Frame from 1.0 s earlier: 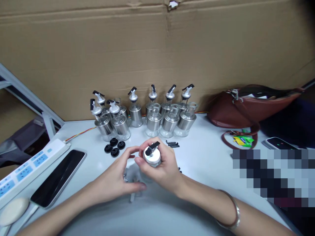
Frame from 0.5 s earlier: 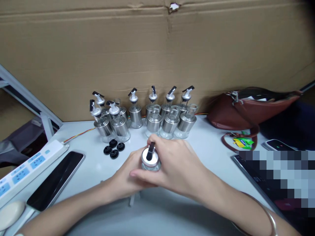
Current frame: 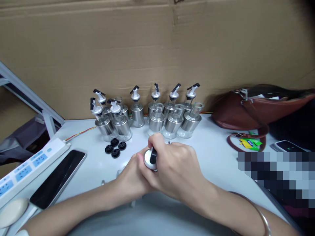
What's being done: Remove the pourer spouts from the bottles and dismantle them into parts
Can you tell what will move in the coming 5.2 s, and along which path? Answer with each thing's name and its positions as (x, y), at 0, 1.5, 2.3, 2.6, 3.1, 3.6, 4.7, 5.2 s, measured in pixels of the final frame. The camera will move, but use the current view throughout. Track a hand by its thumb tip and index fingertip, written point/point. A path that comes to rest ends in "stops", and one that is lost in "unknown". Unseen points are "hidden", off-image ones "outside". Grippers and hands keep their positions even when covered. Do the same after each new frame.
glass bottle with steel sleeve: hidden (151, 175) (152, 179) (153, 181) (159, 174) (148, 140) (139, 123) (139, 123)
silver pourer spout: (151, 159) (161, 157) (156, 174) (159, 160) (166, 133) (209, 105) (161, 165) (159, 179)
black spout lever: (154, 155) (168, 149) (159, 175) (163, 151) (167, 123) hidden (167, 158) (160, 168)
black rubber stopper: hidden hidden hidden hidden (167, 145) (210, 117) (156, 172) (160, 187)
left hand: (166, 177)/(164, 162) (163, 185)/(161, 169) unknown
right hand: (143, 153)/(150, 148) (148, 166)/(159, 151) (147, 170)/(151, 167) (147, 161)/(153, 155) (150, 134)/(160, 146) (204, 89)/(201, 111) (158, 180)/(160, 161) (161, 191)/(154, 167)

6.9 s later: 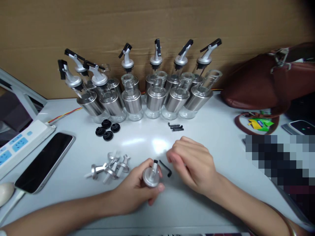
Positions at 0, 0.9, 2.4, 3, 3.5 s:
silver pourer spout: (152, 175) (146, 168) stops
black spout lever: (166, 168) (175, 140) (179, 132) stops
small black spout cap: hidden (181, 147) (180, 155) stops
left hand: (168, 188)/(158, 182) (161, 177)/(155, 172) stops
right hand: (170, 151)/(170, 166) (184, 137)/(179, 138) (182, 150)/(177, 156) (189, 162)/(177, 158) (186, 156)/(176, 158)

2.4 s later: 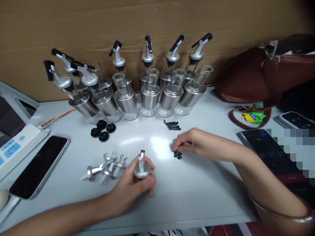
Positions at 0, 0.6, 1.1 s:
right hand: (178, 147)/(174, 153) (185, 158)/(173, 155) (182, 153)/(173, 155)

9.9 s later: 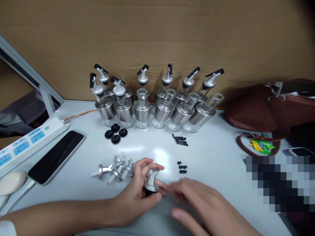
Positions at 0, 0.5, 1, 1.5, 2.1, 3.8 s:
silver pourer spout: (151, 182) (159, 182) (165, 153) (159, 175) (153, 199) (106, 142)
black rubber stopper: (149, 192) (151, 186) (159, 164) (166, 179) (162, 199) hidden
left hand: (163, 194)/(154, 165) (170, 191)/(164, 193) (166, 174)/(167, 154) (159, 174)/(170, 164) (136, 198)/(149, 195) (89, 140)/(102, 143)
right hand: (171, 213)/(167, 204) (165, 181)/(162, 181) (168, 184)/(169, 169) (164, 177)/(167, 182) (162, 193)/(170, 205) unknown

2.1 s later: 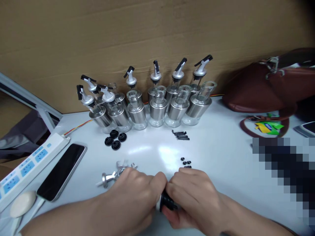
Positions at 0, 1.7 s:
silver pourer spout: (159, 202) (104, 152)
left hand: (142, 203)/(155, 198) (86, 152)/(100, 153)

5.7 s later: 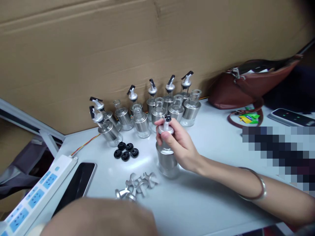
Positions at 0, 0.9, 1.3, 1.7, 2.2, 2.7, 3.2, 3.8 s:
glass bottle with steel sleeve: (167, 156) (155, 142) (127, 123) (128, 126) stops
silver pourer spout with black lever: (166, 127) (211, 102) (206, 96) (186, 106) (180, 133) (174, 168) (170, 173) (172, 182)
left hand: outside/(149, 208) (149, 137)/(147, 116) (123, 122)/(118, 108) (126, 122)/(122, 111) (139, 133)/(127, 114) (179, 194)/(172, 168) (169, 190)/(170, 172) (181, 194)/(168, 177)
right hand: (161, 132)/(156, 127) (212, 114)/(186, 92) (211, 100)/(185, 91) (183, 111)/(167, 101) (179, 150)/(171, 138) (169, 180)/(184, 173) (172, 165)/(170, 161) (168, 184)/(168, 174)

